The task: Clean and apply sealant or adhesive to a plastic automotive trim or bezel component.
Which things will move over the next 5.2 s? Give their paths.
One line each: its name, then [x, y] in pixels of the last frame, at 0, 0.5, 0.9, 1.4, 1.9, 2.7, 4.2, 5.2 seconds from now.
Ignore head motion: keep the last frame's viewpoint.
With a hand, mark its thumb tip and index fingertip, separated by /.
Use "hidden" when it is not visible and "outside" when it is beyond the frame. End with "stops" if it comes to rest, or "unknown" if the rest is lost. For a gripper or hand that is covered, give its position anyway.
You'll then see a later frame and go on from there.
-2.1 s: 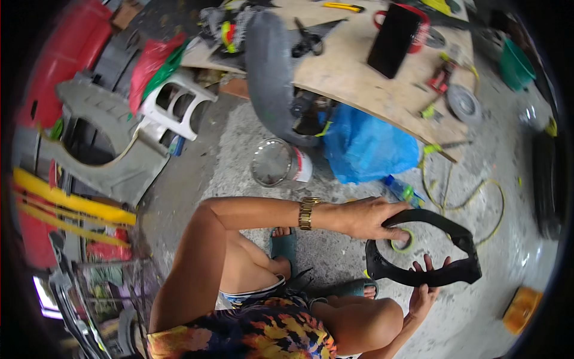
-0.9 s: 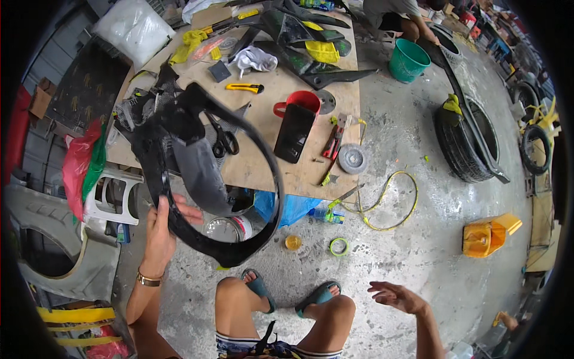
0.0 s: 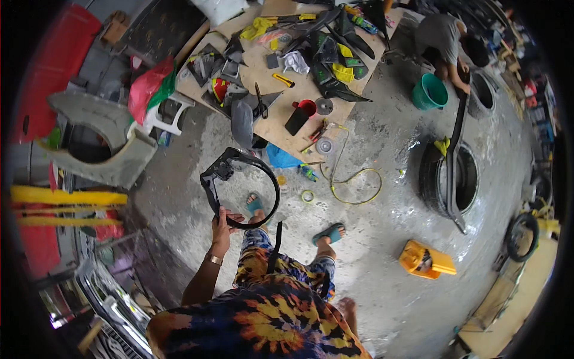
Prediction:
black ring-shaped plastic bezel: [239, 188] [269, 202] [262, 215] [309, 186] [322, 183] [326, 191] [290, 190] [350, 352]
yellow microfiber cloth: [343, 72] [343, 72] [343, 72] [343, 72] [343, 72] [343, 72] [387, 45] [382, 228]
black triangular plastic panel: [325, 48] [325, 48] [325, 48] [325, 48] [331, 48] [290, 76] [294, 62] hidden
left hand: [222, 206]/[231, 211] [255, 224]/[265, 225] [262, 236]/[268, 238] [312, 200]/[320, 204] [327, 197]/[333, 200] [331, 202]/[339, 207] [309, 226]/[314, 213] [380, 355]/[371, 343]
right hand: [351, 296]/[350, 294] [398, 184]/[400, 178] [356, 85]/[361, 70] [349, 77]/[351, 64] [350, 73]/[354, 61] [294, 93]/[304, 83] [397, 41]/[389, 33] [344, 204]/[326, 229]

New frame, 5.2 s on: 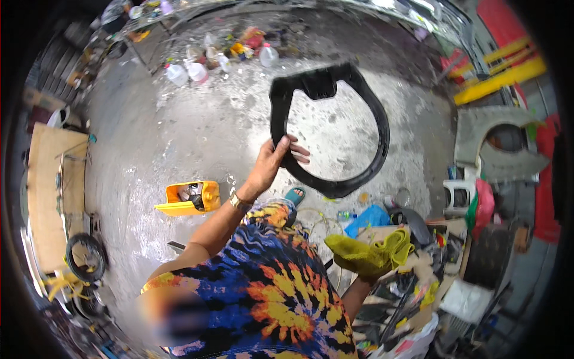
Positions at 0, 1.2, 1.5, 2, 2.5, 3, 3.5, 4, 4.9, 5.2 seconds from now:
black ring-shaped plastic bezel: [329, 131] [234, 70] [228, 69] [228, 68] [232, 71] [233, 71] [233, 67] [240, 61] [245, 66] [245, 61]
yellow microfiber cloth: [370, 253] [345, 87] [325, 60] [280, 8] [251, 10] [217, 37] [215, 37] outside [239, 36] [247, 32]
left hand: [285, 136]/[297, 143] [206, 83]/[217, 88] [202, 84]/[213, 89] [201, 85]/[208, 85] [205, 89]/[208, 87] [213, 90]/[206, 81] [211, 83]/[207, 78] [211, 77]/[219, 76] [220, 81]/[228, 79] [220, 77]/[229, 76]
right hand: [405, 253]/[400, 228] [386, 75]/[371, 66] [357, 40]/[343, 35] outside [260, 11]/outside [219, 44]/[202, 33] [225, 44]/[207, 38] outside [256, 38]/[245, 40] [254, 42]/[245, 40]

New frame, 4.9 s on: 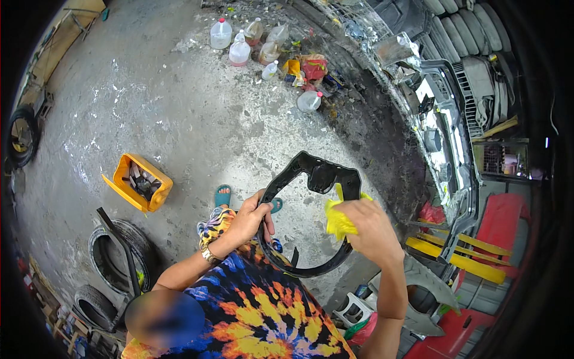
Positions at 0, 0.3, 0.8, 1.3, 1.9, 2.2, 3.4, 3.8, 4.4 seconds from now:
black ring-shaped plastic bezel: [309, 213] [314, 214] [314, 218] [312, 220] [314, 223] [318, 225] [311, 213] [312, 216] [318, 215]
yellow microfiber cloth: [343, 215] [351, 199] [404, 222] [404, 218] [368, 194] [348, 195] [349, 188] [359, 208] [405, 247]
left hand: [272, 203]/[278, 195] [276, 205]/[283, 198] [272, 207]/[279, 201] [270, 207]/[277, 209] [279, 213]/[285, 201] [286, 216]/[292, 197] [277, 209]/[285, 184] [275, 206]/[286, 189] [277, 206]/[288, 191]
right hand: [351, 226]/[340, 209] [342, 211]/[338, 192] [424, 225]/[431, 206] [421, 219]/[430, 201] [375, 209]/[369, 185] [331, 206]/[322, 187] [345, 213]/[331, 193] [360, 217]/[353, 196] [440, 252]/[441, 236]

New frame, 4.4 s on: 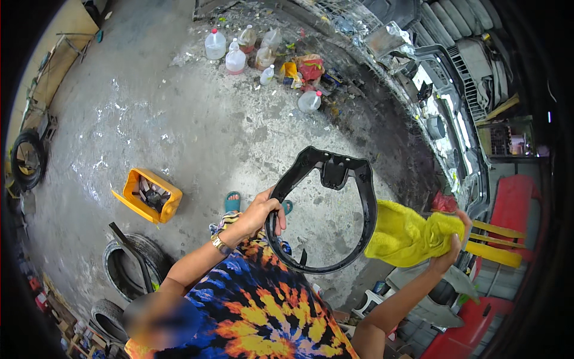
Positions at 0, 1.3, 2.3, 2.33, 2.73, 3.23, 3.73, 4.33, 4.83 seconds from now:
black ring-shaped plastic bezel: [321, 210] [409, 235] [386, 275] [385, 275] [377, 302] [361, 320] [349, 325] [335, 321] [324, 330]
yellow microfiber cloth: [413, 235] [363, 258] [356, 282] [356, 284] [307, 285] [313, 232] [319, 310] [311, 324] [311, 324]
left hand: [279, 204]/[290, 189] [397, 237]/[402, 223] [405, 266]/[394, 266] [404, 266]/[393, 266] [393, 295]/[383, 296] [375, 314]/[366, 315] [364, 321]/[355, 321] [348, 317]/[339, 317] [337, 322]/[329, 324]
right hand: [449, 236]/[449, 220] [387, 253]/[384, 247] [364, 291]/[351, 286] [362, 295]/[351, 289] [296, 298]/[301, 291] [314, 234]/[305, 231] [318, 312]/[311, 313] [314, 310]/[310, 316] [286, 313]/[283, 312]

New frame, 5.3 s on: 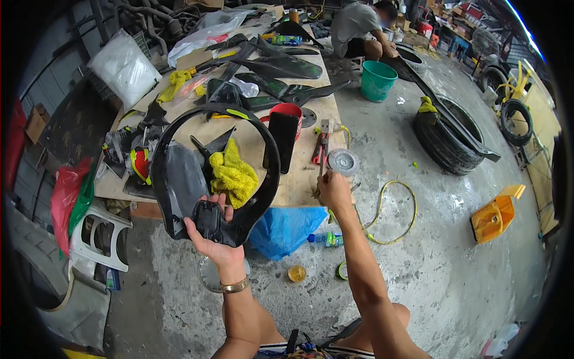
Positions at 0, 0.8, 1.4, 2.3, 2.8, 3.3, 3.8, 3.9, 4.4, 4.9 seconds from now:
black ring-shaped plastic bezel: [215, 173] [223, 180] [241, 199] [233, 202] [238, 203] [226, 202] [233, 201] [229, 202] [236, 217] [235, 279]
flat metal scraper with yellow-taped handle: [321, 171] [314, 179] [314, 179] [314, 179] [314, 179] [314, 179] [314, 178] [313, 191] [296, 238] [269, 300]
left hand: [182, 219]/[203, 197] [186, 223]/[208, 199] [186, 246]/[208, 215] [184, 249]/[207, 220] [185, 245]/[212, 219] [184, 246]/[202, 220] [193, 239]/[208, 215] [190, 239]/[206, 216] [183, 255]/[207, 230] [198, 311]/[207, 284]
right hand: [321, 178]/[325, 181] [355, 202]/[352, 219] [342, 209]/[340, 218] [348, 216]/[341, 222] [336, 204]/[324, 215] [338, 204]/[338, 205] [317, 186]/[320, 188] [315, 198]/[316, 202] [305, 250]/[306, 239] [289, 310]/[276, 298]

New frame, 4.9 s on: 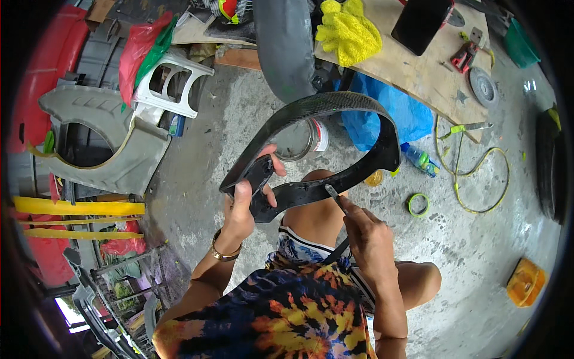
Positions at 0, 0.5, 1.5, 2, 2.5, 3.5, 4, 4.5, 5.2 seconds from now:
black ring-shaped plastic bezel: [311, 154] [326, 155] [317, 148] [313, 148] [316, 155] [317, 148] [315, 140] [318, 141] [306, 142]
flat metal scraper with yellow-taped handle: [337, 199] [337, 194] [337, 193] [339, 189] [337, 196] [331, 197] [334, 184] [326, 190] [304, 192]
left hand: [238, 183]/[271, 148] [259, 174]/[288, 146] [257, 153]/[281, 139] [253, 141]/[282, 138] [258, 150]/[286, 137] [257, 121]/[289, 128] [257, 109]/[289, 125] [261, 118]/[291, 126] [239, 136]/[277, 135]
right hand: [349, 221]/[346, 199] [351, 215]/[346, 195] [352, 212]/[346, 195] [350, 208]/[343, 188] [357, 214]/[348, 195] [352, 212]/[342, 199] [351, 203]/[342, 185] [348, 208]/[338, 189] [321, 213]/[313, 194]

